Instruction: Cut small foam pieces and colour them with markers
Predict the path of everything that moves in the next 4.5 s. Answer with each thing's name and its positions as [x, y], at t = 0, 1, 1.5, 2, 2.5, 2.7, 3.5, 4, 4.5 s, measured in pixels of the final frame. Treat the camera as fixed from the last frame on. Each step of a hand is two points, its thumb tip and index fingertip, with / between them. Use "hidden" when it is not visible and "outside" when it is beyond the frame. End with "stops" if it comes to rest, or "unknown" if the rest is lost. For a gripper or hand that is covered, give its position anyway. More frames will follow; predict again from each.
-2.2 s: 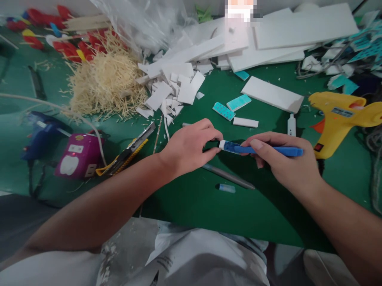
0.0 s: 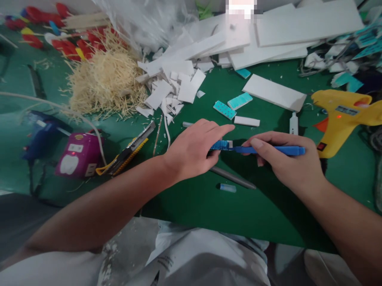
right hand: [245, 138]/[244, 145] [246, 139]/[245, 146] [248, 138]/[246, 145] [250, 137]/[246, 145] [249, 137]/[247, 142] [248, 137]/[245, 147] [254, 135]/[250, 142] [248, 136]/[247, 145] [249, 136]/[247, 144]

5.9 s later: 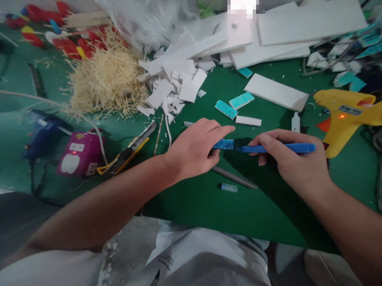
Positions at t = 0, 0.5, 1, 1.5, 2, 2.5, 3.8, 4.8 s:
blue marker: [277, 149] [273, 147] [275, 146] [278, 148] [278, 149] [278, 146] [269, 146] [273, 151]
left hand: [215, 146]/[231, 132] [215, 146]/[231, 131] [215, 146]/[231, 131] [227, 156]/[230, 129] [213, 152]/[240, 131] [219, 153]/[234, 127] [223, 157]/[236, 130] [223, 156]/[235, 130]

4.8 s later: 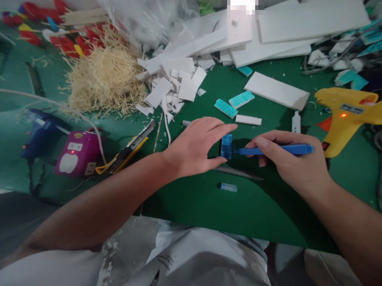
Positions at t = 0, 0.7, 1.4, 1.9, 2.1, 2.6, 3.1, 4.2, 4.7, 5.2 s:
blue marker: [273, 150] [274, 153] [272, 150] [270, 146] [273, 150] [270, 144] [273, 143] [274, 148] [274, 149] [281, 144]
left hand: [223, 156]/[235, 129] [223, 153]/[232, 128] [223, 154]/[232, 129] [223, 154]/[233, 129] [223, 154]/[233, 128] [223, 155]/[236, 129] [222, 155]/[235, 129] [214, 151]/[236, 129] [217, 143]/[233, 125] [232, 152]/[226, 115]
right hand: [247, 137]/[247, 147] [253, 142]/[248, 153] [249, 141]/[247, 150] [247, 137]/[246, 141] [248, 137]/[246, 147] [247, 137]/[245, 139] [250, 133]/[249, 137] [250, 136]/[248, 144] [250, 137]/[250, 145] [260, 129]/[254, 137]

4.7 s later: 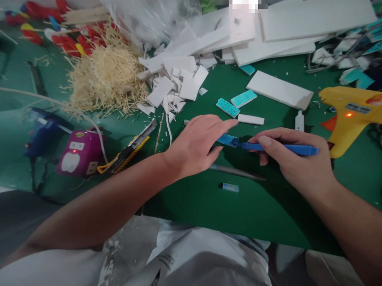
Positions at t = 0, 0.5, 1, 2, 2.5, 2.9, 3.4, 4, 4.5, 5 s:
blue marker: [278, 149] [284, 144] [284, 145] [279, 148] [274, 143] [273, 144] [276, 148] [275, 152] [275, 154] [271, 144]
left hand: [219, 143]/[235, 125] [234, 152]/[228, 114] [226, 142]/[223, 102] [223, 150]/[236, 120] stops
right hand: [252, 137]/[252, 145] [263, 128]/[257, 136] [260, 132]/[257, 139] [254, 137]/[253, 143] [253, 137]/[250, 136] [255, 135]/[248, 138] [256, 137]/[249, 144] [255, 142]/[250, 148] [252, 144]/[249, 152] [253, 137]/[248, 138]

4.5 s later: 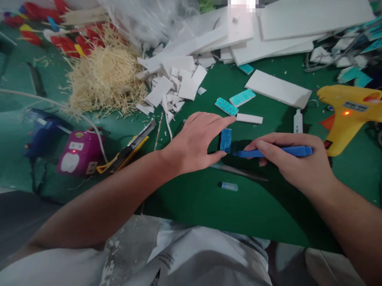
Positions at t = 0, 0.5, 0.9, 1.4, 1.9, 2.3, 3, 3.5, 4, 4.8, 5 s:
blue marker: [273, 153] [269, 142] [272, 145] [268, 139] [274, 139] [276, 139] [268, 145] [267, 148] [281, 141] [299, 142] [298, 146]
translucent blue marker cap: [229, 186] [229, 186] [229, 186] [229, 186] [229, 186] [229, 186] [229, 186] [229, 186] [229, 186] [224, 142] [223, 139]
small blue-coloured foam piece: [226, 141] [226, 141] [226, 141] [225, 141] [224, 137] [219, 136] [218, 139] [219, 138] hidden hidden hidden
left hand: [221, 149]/[233, 121] [222, 149]/[234, 122] [222, 149]/[234, 121] [221, 149]/[236, 122] [214, 144]/[235, 118] [215, 139]/[233, 118] [220, 139]/[234, 122] [219, 139]/[234, 123] [239, 160]/[234, 152] [228, 143]/[227, 143] [225, 140]/[226, 140]
right hand: [250, 143]/[247, 151] [251, 136]/[246, 137] [253, 134]/[245, 139] [250, 134]/[246, 131] [254, 130]/[249, 132] [255, 129]/[252, 133] [249, 137]/[244, 138] [250, 139]/[244, 142] [258, 126]/[255, 135] [280, 123]/[272, 134] [279, 128]/[270, 138]

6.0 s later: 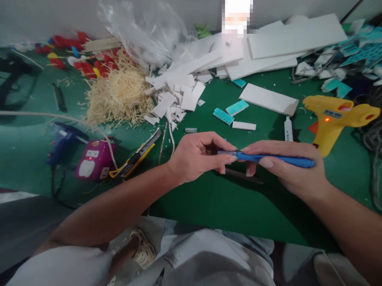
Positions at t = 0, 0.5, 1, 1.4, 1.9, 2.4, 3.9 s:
blue marker: [273, 160] [269, 170] [249, 197] stops
translucent blue marker cap: [227, 154] [216, 163] [220, 178] [222, 186] stops
grey marker: [241, 176] [241, 176] [236, 170] [235, 157] [247, 162] [249, 166] [302, 146]
translucent grey marker cap: hidden hidden hidden hidden [230, 161] [233, 165] [218, 166]
left hand: [241, 162]/[232, 155] [227, 164]/[230, 167] [233, 188]/[219, 186] [222, 157]/[221, 154] [237, 163]/[238, 159] [238, 167]/[231, 168] [229, 121]/[232, 113]
right hand: [253, 161]/[245, 154] [338, 114]/[267, 149] [240, 170]/[237, 170] [247, 157]/[245, 160] [245, 165]/[236, 163] [239, 167]/[252, 172] [275, 140]/[285, 129]

